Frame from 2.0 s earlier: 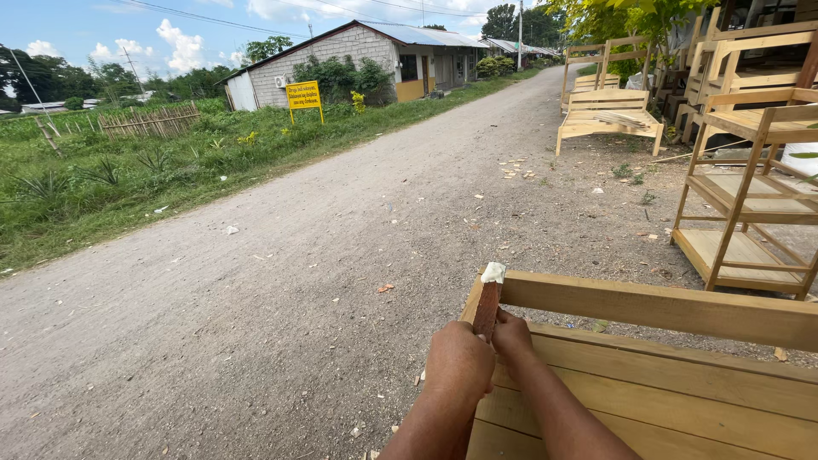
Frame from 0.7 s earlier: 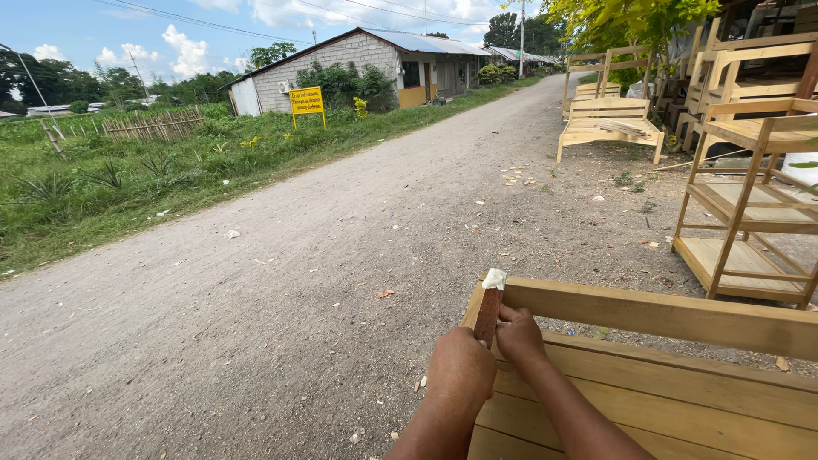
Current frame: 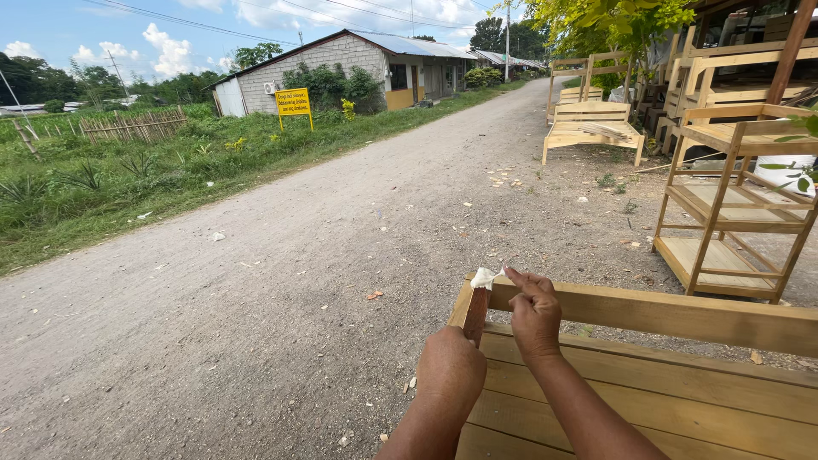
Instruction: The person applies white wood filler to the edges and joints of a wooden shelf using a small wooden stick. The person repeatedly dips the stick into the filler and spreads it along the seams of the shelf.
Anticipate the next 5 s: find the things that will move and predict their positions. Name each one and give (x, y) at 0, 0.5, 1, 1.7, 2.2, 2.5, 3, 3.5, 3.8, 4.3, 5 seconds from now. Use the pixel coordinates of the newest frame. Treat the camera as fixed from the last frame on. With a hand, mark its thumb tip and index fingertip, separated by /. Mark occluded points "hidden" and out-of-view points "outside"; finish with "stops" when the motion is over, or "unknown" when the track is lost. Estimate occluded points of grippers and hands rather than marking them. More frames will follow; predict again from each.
right hand: (520, 295)/(503, 265) (482, 323)/(479, 290) (482, 322)/(476, 297) (484, 317)/(475, 303) (482, 328)/(470, 318) (489, 329)/(473, 303) (496, 341)/(474, 316) (488, 336)/(471, 322) (457, 335)/(457, 319) (461, 337)/(463, 328) (456, 338)/(467, 316)

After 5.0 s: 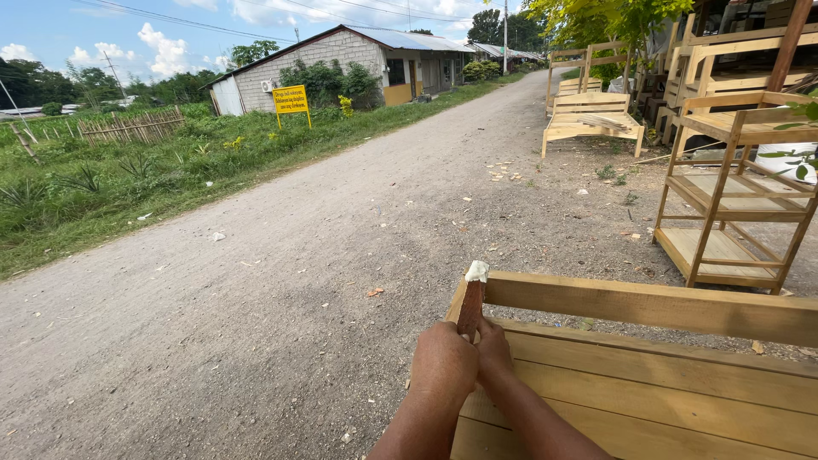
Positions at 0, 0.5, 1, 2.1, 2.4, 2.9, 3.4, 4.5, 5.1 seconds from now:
right hand: (456, 333)/(466, 311) (457, 322)/(465, 290) (468, 342)/(468, 297) (478, 318)/(462, 301) (483, 295)/(481, 295) (479, 319)/(469, 287) (490, 328)/(476, 310) (497, 319)/(482, 294) (496, 335)/(479, 297)

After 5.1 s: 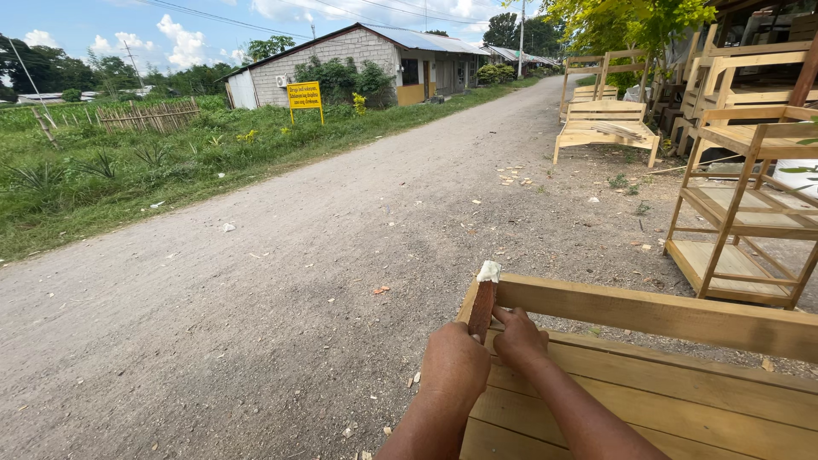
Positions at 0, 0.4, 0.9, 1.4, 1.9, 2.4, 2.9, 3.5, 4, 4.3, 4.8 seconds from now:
right hand: (502, 338)/(486, 300) (471, 337)/(480, 307) (523, 291)/(492, 276) (501, 295)/(492, 262) (497, 302)/(486, 273) (506, 302)/(482, 286) (494, 294)/(495, 300) (499, 305)/(477, 292) (495, 292)/(503, 305) (494, 290)/(491, 300) (503, 304)/(474, 293)

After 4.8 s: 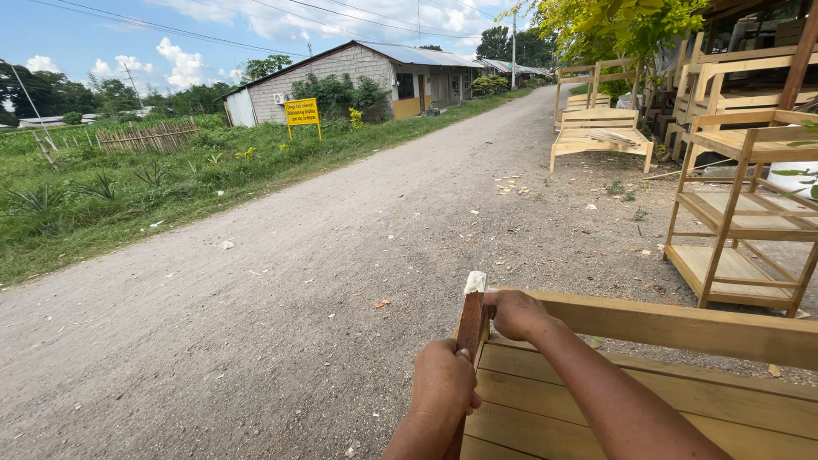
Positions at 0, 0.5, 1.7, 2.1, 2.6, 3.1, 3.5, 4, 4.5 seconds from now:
right hand: (504, 315)/(474, 305) (500, 311)/(476, 300) (503, 322)/(483, 283) (502, 328)/(481, 297) (496, 302)/(489, 307) (496, 303)/(487, 297) (495, 310)/(477, 302) (479, 308)/(474, 289) (494, 314)/(486, 301)

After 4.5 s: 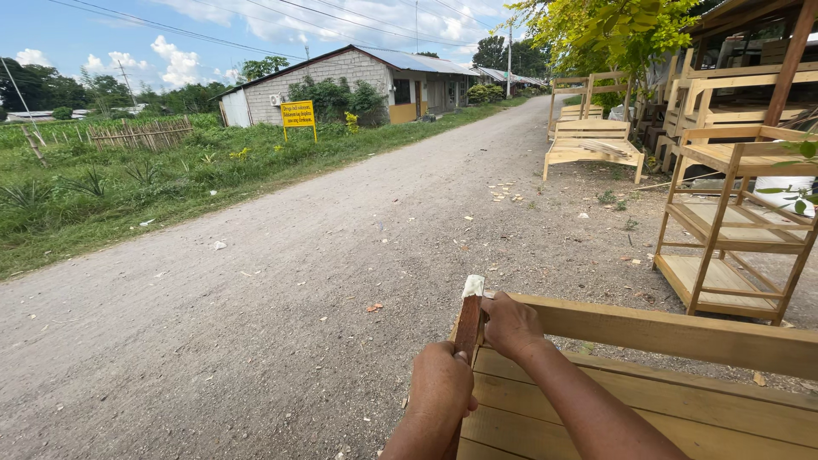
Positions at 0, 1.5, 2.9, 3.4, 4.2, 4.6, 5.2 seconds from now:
reddish-brown wooden stick tipped with white filler: (468, 326) (503, 324) (511, 336) (504, 347) (478, 334) (484, 338) (470, 362)
left hand: (461, 351)/(464, 359) (500, 347)/(503, 359) (499, 361)/(502, 352) (472, 373)/(479, 354) (447, 350)/(464, 338) (451, 354)/(463, 353) (439, 380)/(449, 388)
right hand: (487, 319)/(480, 306) (550, 272)/(518, 292) (582, 290)/(526, 312) (590, 273)/(526, 300) (574, 266)/(527, 283) (553, 331)/(562, 274) (531, 372)/(527, 333)

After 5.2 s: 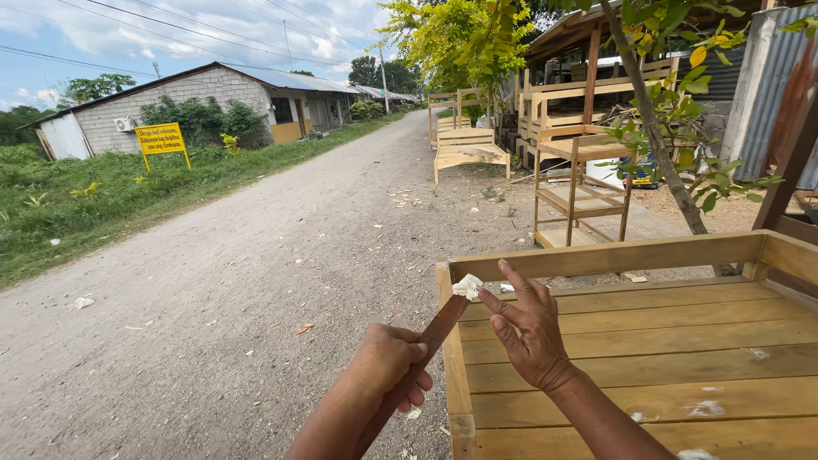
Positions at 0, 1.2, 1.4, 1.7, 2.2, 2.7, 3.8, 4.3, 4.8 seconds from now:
reddish-brown wooden stick tipped with white filler: (438, 327) (418, 365) (425, 364) (428, 368) (433, 369) (438, 367) stops
left hand: (418, 348)/(425, 355) (408, 388)/(417, 388) (412, 391)/(414, 384) (416, 390)/(422, 389) (421, 394)/(427, 392) (427, 396)/(432, 388) stops
right hand: (491, 317)/(478, 292) (461, 417)/(437, 407) (458, 426)/(440, 404) (448, 459)/(444, 405) (464, 458)/(449, 412) (466, 449)/(449, 391) outside/(448, 413) (494, 373)/(462, 326) (484, 430)/(457, 409)

